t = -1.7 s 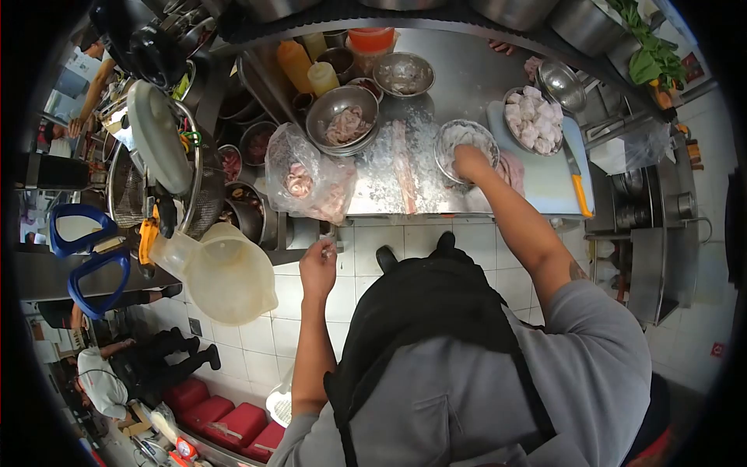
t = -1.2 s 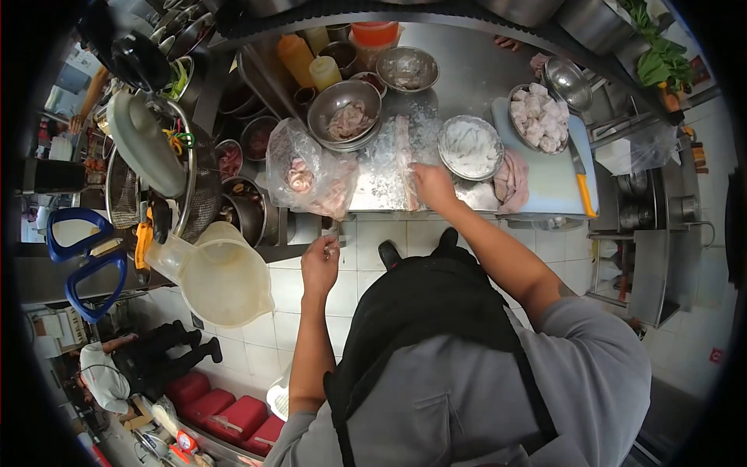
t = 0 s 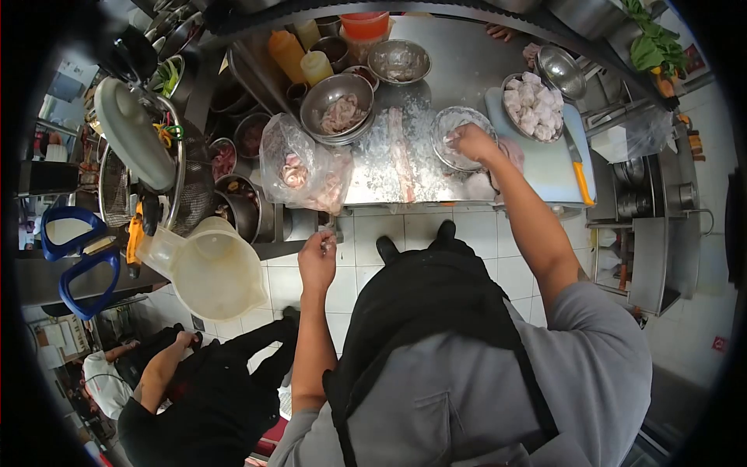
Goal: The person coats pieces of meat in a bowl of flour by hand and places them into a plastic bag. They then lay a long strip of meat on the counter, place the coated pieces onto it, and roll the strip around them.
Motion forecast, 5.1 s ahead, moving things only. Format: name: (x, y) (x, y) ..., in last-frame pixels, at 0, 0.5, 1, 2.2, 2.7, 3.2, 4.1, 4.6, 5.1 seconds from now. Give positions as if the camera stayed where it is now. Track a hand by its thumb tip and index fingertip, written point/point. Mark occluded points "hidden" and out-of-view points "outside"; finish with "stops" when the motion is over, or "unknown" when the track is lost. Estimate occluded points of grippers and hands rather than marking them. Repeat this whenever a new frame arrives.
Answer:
flour-coated meat piece: hidden hidden hidden (518, 129) (501, 129) (459, 140) (452, 138) (446, 137) (406, 182)
left hand: (332, 239)/(329, 233) (355, 231)/(353, 225) (407, 191)/(401, 167) (458, 100)/(457, 91) (467, 150)/(463, 147) (447, 133)/(443, 129) (423, 181)/(413, 174) (433, 156)/(425, 138) (403, 187)/(398, 177)
right hand: (449, 146)/(450, 142) (412, 198)/(408, 180) (424, 179)/(418, 166) (521, 134)/(514, 127) (504, 133)/(497, 127) (470, 146)/(462, 146) (465, 143)/(445, 130) (451, 140)/(438, 132) (413, 186)/(408, 176)

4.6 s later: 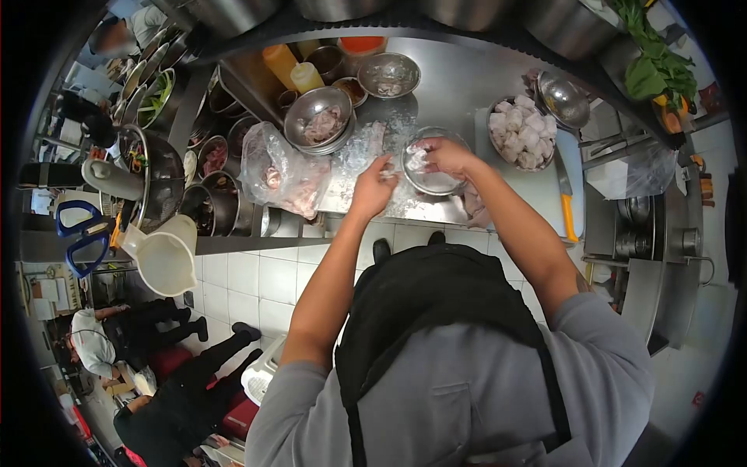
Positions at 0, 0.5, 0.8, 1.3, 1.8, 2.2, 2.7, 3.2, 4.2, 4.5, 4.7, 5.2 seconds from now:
long strip of meat: (377, 146) (377, 146) (367, 168) (368, 162) (371, 158) (372, 156) (375, 158) (374, 155) stops
flour-coated meat piece: (417, 158) (375, 197) (374, 208) (374, 200) (372, 192) (370, 186) hidden hidden hidden hidden hidden hidden
left hand: (396, 176)/(392, 157) (371, 202)/(369, 191) (370, 210)/(373, 197) (372, 205)/(374, 192) (372, 197)/(372, 184) (362, 190)/(360, 178) (373, 201)/(374, 186) (368, 185)/(367, 166) (369, 189)/(370, 171) (425, 164)/(422, 160) (430, 166)/(426, 165) (378, 172)/(375, 165)
right hand: (421, 160)/(410, 151) (380, 202)/(378, 191) (387, 220)/(384, 214) (383, 199)/(382, 192) (384, 193)/(381, 182) (386, 194)/(382, 179) (385, 202)/(387, 193) (382, 181)/(381, 173) (392, 198)/(385, 181) (450, 173)/(448, 168) (449, 170)/(450, 166) (396, 176)/(395, 169)

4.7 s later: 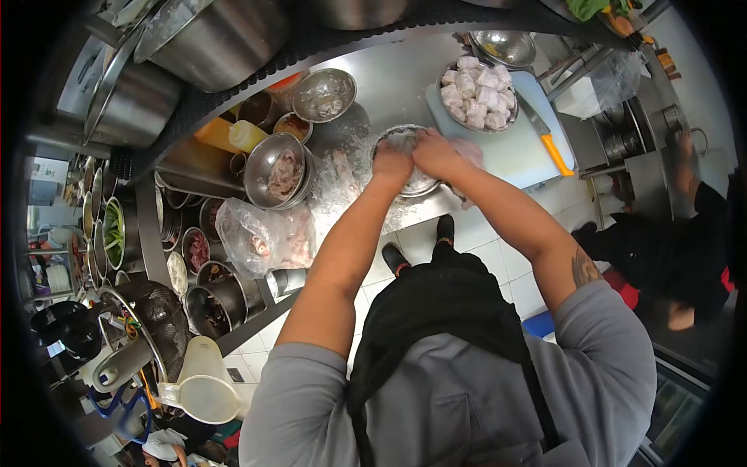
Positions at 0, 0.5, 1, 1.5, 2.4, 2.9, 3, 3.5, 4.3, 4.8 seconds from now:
long strip of meat: (345, 175) (347, 177) (352, 188) (353, 190) (364, 203) (361, 197) (362, 198) (371, 212) (358, 198) (334, 178)
left hand: (403, 167)/(398, 168) (356, 200)/(350, 194) (362, 228)/(358, 214) (359, 225)/(349, 206) (367, 227)/(363, 210) (361, 218)/(355, 197) (359, 214)/(355, 192) (363, 223)/(364, 201) (344, 206)/(342, 192) (320, 194)/(317, 182)
right hand: (422, 163)/(422, 158) (375, 196)/(371, 189) (373, 220)/(368, 211) (371, 216)/(363, 203) (378, 226)/(372, 205) (367, 205)/(364, 191) (367, 206)/(363, 188) (377, 220)/(373, 199) (362, 202)/(358, 195) (340, 198)/(343, 191)

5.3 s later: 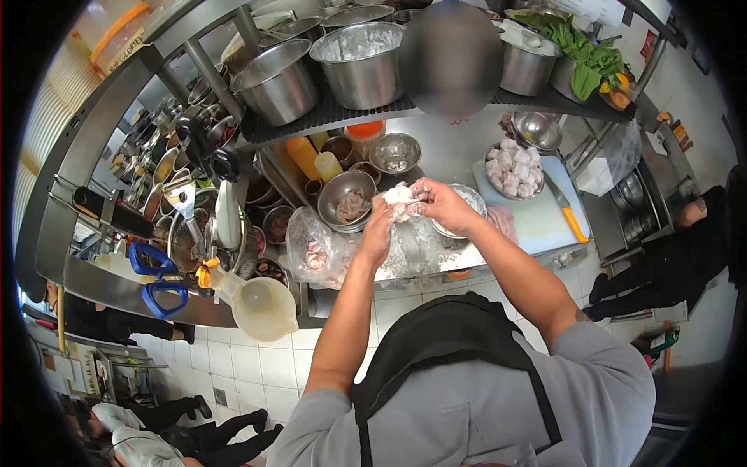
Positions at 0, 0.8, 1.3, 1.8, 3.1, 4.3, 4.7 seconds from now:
long strip of meat: (399, 202) (415, 210) (440, 205) (446, 221) (450, 225) (454, 200) (454, 193)
left hand: (396, 205)/(395, 186) (414, 212)/(413, 202) (427, 202)/(416, 195) (435, 232)/(425, 230) (439, 237)/(433, 236) (448, 199)/(453, 197) (448, 190)/(453, 188)
right hand: (409, 208)/(405, 197) (422, 219)/(416, 200) (448, 209)/(447, 196) (457, 228)/(444, 218) (459, 229)/(443, 214) (461, 209)/(450, 186) (463, 203)/(450, 179)

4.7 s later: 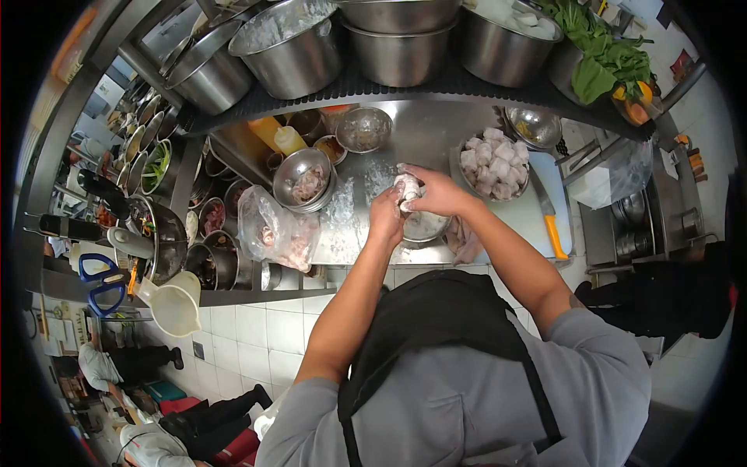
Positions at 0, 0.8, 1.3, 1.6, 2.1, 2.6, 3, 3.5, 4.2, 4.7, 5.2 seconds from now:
long strip of meat: (406, 189) (399, 183) (398, 183) (396, 182) (397, 184) (399, 185) (403, 187) (395, 194) (401, 196) (402, 199) (389, 189)
left hand: (399, 184)/(408, 182) (389, 180)/(400, 177) (387, 184)/(400, 178) (384, 182)/(397, 176) (382, 178)/(396, 174) (397, 182)/(402, 177) (398, 190)/(401, 183) (390, 188)/(392, 183) (388, 190)/(392, 186) (390, 193)/(397, 189) (381, 187)/(386, 181)

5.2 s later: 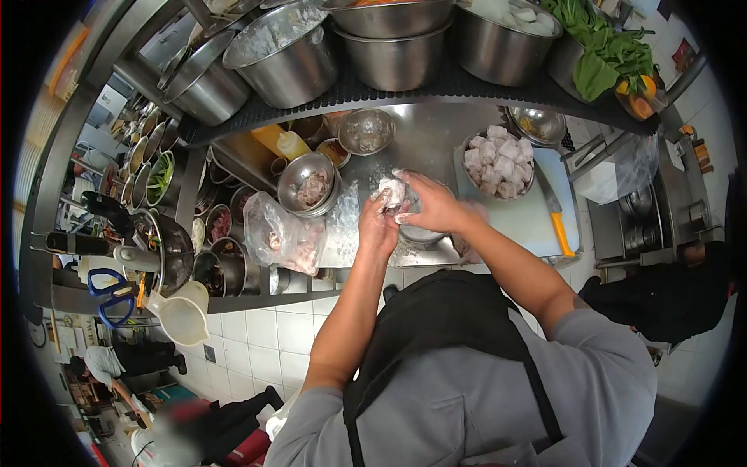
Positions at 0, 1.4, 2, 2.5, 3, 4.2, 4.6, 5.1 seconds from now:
long strip of meat: (392, 193) (400, 192) (410, 202) (417, 205) (415, 210) (365, 213) (357, 218) (364, 206)
left hand: (384, 191)/(389, 184) (387, 189)/(392, 181) (401, 204)/(398, 192) (368, 221)/(366, 216) (381, 219)/(384, 214) (363, 215)/(359, 206) (367, 232)/(355, 207) (363, 214)/(360, 202)
right hand: (406, 213)/(401, 172) (411, 204)/(401, 172) (419, 204)/(410, 190) (424, 211)/(418, 191) (417, 214)/(414, 199) (374, 221)/(370, 206) (368, 215)/(360, 206) (366, 190)/(365, 190)

